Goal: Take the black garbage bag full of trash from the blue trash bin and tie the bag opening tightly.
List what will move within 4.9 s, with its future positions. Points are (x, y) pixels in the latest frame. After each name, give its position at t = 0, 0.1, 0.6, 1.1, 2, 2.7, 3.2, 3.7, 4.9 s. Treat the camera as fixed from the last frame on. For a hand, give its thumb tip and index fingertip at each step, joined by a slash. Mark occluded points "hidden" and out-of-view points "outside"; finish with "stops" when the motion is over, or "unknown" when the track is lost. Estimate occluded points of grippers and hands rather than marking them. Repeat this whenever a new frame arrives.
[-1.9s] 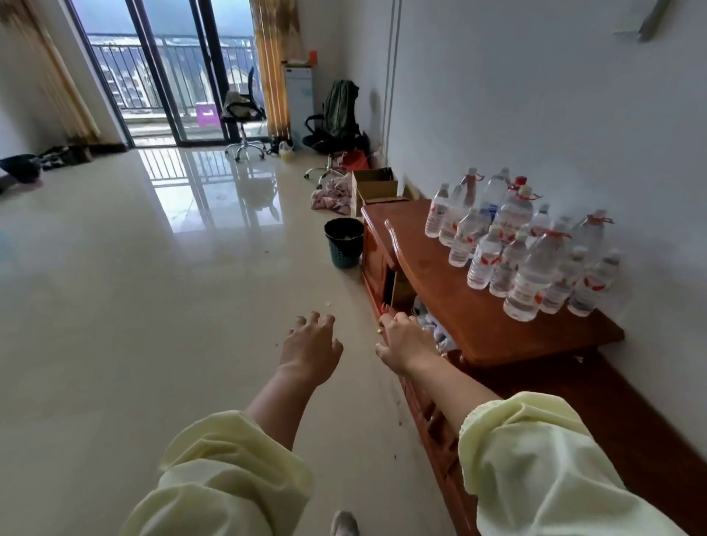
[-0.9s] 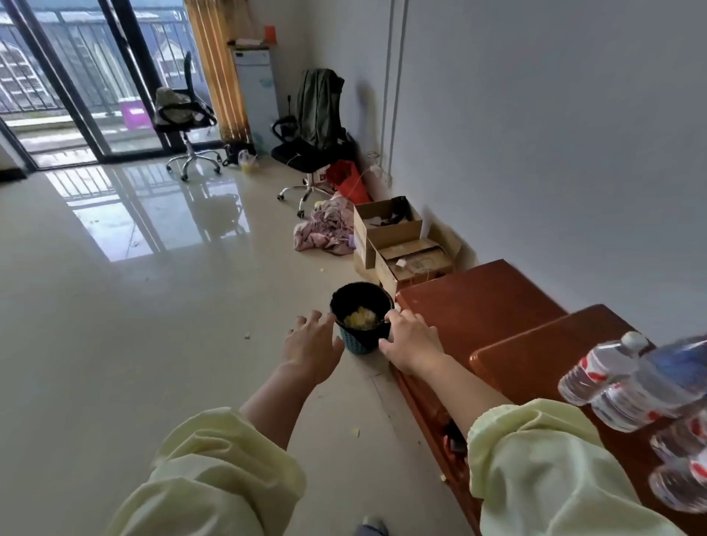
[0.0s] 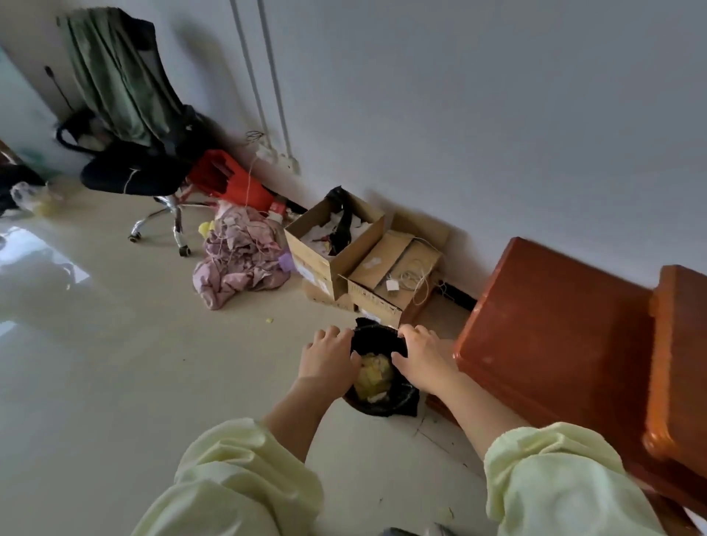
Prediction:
left hand: (358, 345)/(352, 329) (339, 341)/(338, 325) (343, 344)/(345, 334) (355, 336)/(352, 324) (356, 333)/(356, 334) (351, 339)/(348, 341) (358, 337)/(349, 336) (347, 338)/(347, 335) (373, 421)/(364, 416)
right hand: (393, 349)/(397, 334) (377, 352)/(384, 341) (378, 362)/(386, 356) (404, 355)/(418, 347) (410, 354)/(416, 355) (414, 360)/(413, 354) (388, 347)/(401, 344) (395, 345)/(395, 340) (404, 394)/(410, 399)

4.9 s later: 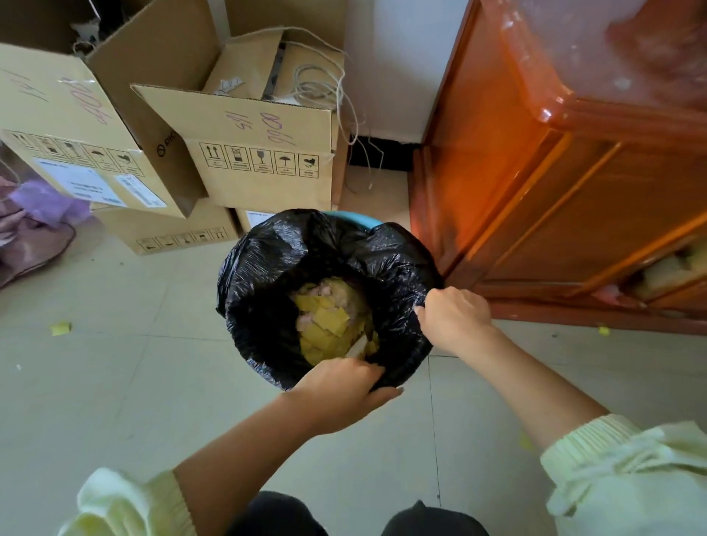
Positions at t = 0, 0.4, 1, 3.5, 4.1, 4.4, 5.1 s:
black plastic garbage bag: (328, 301) (328, 302) (326, 299) outside (116, 442) (129, 424) (156, 437)
left hand: (397, 387)/(368, 386) (398, 383)/(367, 394) (352, 330)/(345, 351) outside (34, 426)/(28, 455) outside/(3, 465) (54, 444)/(40, 438)
right hand: (420, 299)/(431, 303) (421, 308)/(419, 309) (388, 266)/(387, 295) outside (111, 371)/(146, 385) (131, 346)/(140, 319) (163, 355)/(164, 350)

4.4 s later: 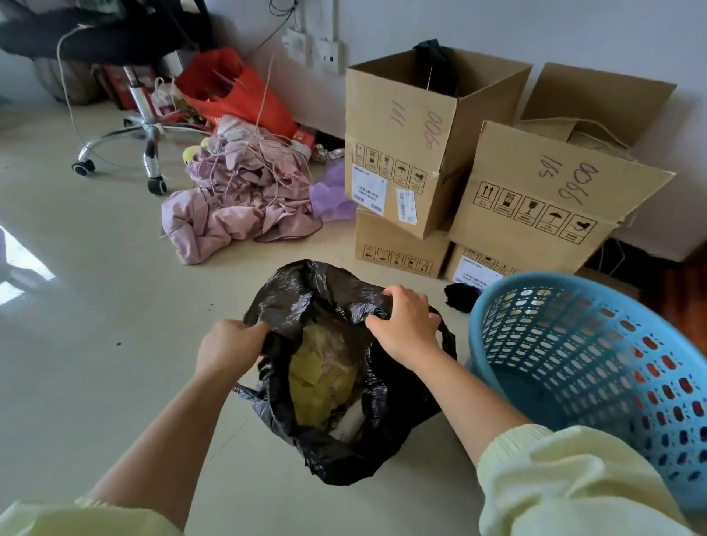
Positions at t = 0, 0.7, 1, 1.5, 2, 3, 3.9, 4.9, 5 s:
black plastic garbage bag: (337, 372) (348, 398) (351, 385) (342, 381) (332, 381) (338, 354) (339, 342) (349, 367) (355, 377)
left hand: (266, 321)/(256, 348) (289, 353)/(280, 343) (259, 296)/(289, 274) (327, 357)/(285, 337) (344, 419)/(338, 429) (262, 316)/(259, 316) (210, 281)/(211, 263) (302, 253)/(293, 202) (322, 269)/(317, 207)
right hand: (373, 309)/(381, 293) (386, 330)/(390, 327) (418, 296)/(427, 291) (359, 324)/(373, 309) (375, 423)/(375, 431) (430, 319)/(439, 289) (464, 267)/(481, 264) (428, 188)/(399, 232) (428, 186)/(397, 232)

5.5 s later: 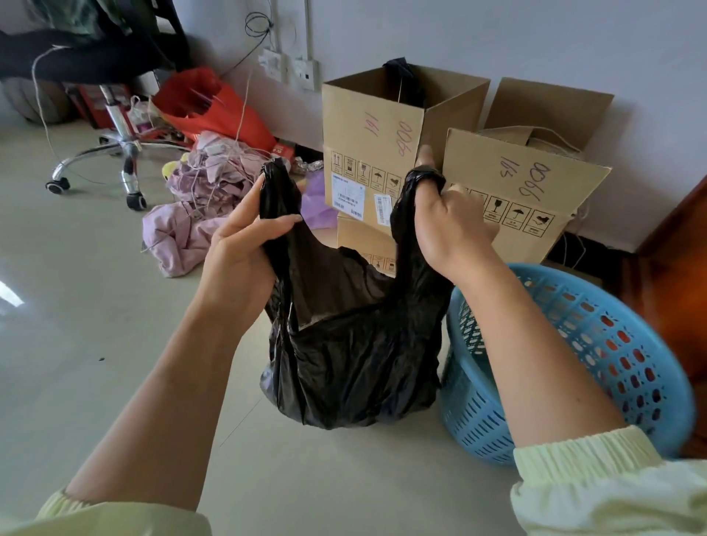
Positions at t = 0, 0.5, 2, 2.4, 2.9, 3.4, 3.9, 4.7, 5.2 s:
black plastic garbage bag: (351, 345) (343, 359) (344, 362) (336, 363) (335, 370) (335, 374) stops
left hand: (297, 229)/(302, 181) (361, 282)/(313, 212) (320, 268)/(337, 295) (330, 282)/(345, 273) (330, 312)/(334, 284) (307, 305)/(317, 284) (306, 297)/(312, 276) (313, 299)/(325, 288) (273, 309)/(275, 310)
right hand: (426, 163)/(400, 201) (380, 202)/(376, 226) (370, 229)/(370, 246) (351, 312)/(360, 316) (352, 326)/(337, 278) (335, 319)/(346, 310) (335, 320)/(337, 322) (344, 258)/(347, 270) (376, 273)/(369, 268)

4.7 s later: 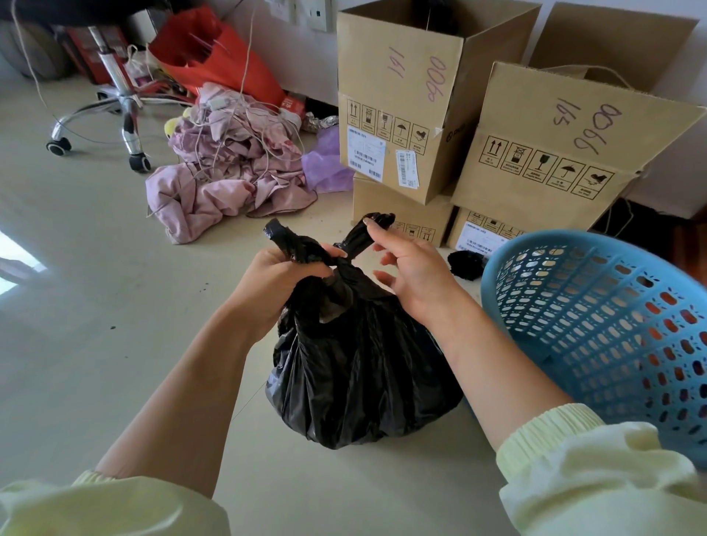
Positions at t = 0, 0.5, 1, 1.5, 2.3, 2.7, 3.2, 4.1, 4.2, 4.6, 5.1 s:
black plastic garbage bag: (356, 359) (352, 357) (357, 359) (353, 359) (361, 368) (360, 369) (366, 367) (381, 377) (381, 375) (381, 366) hidden
left hand: (329, 271)/(344, 258) (284, 280)/(286, 283) (266, 302)/(280, 307) (296, 291)/(306, 296) (274, 310)/(285, 338) (311, 263)/(326, 291) (345, 294)/(335, 294) (391, 342)/(374, 336) (383, 334)/(360, 330) (355, 352)/(355, 327) (247, 73)/(288, 73)
right hand: (365, 223)/(369, 237) (400, 241)/(392, 235) (432, 263)/(431, 270) (379, 272)/(364, 280) (408, 282)/(405, 312) (391, 260)/(379, 288) (379, 261)/(368, 266) (384, 244)/(402, 275) (386, 234)/(405, 275) (370, 244)/(374, 264) unknown

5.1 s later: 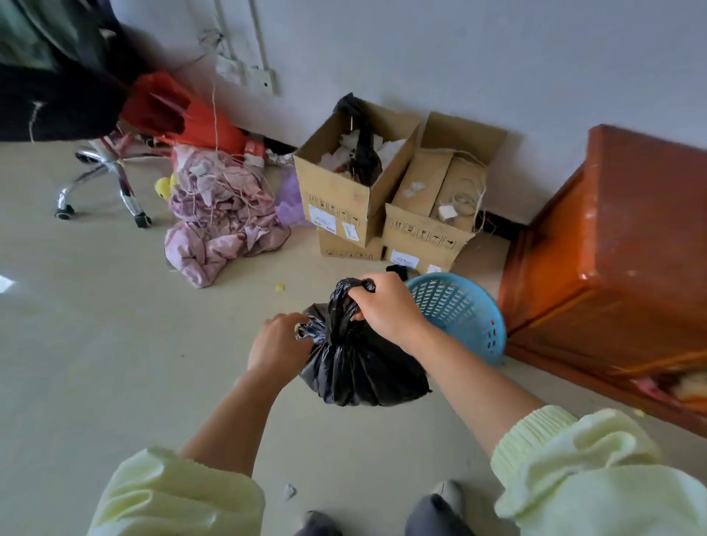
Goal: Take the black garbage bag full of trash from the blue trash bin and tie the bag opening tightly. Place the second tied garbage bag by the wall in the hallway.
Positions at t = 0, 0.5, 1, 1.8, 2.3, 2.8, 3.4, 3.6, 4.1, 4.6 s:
black plastic garbage bag: (359, 359) outside hidden hidden hidden hidden hidden hidden hidden hidden
left hand: (306, 337)/(308, 315) (520, 266)/(529, 248) unknown

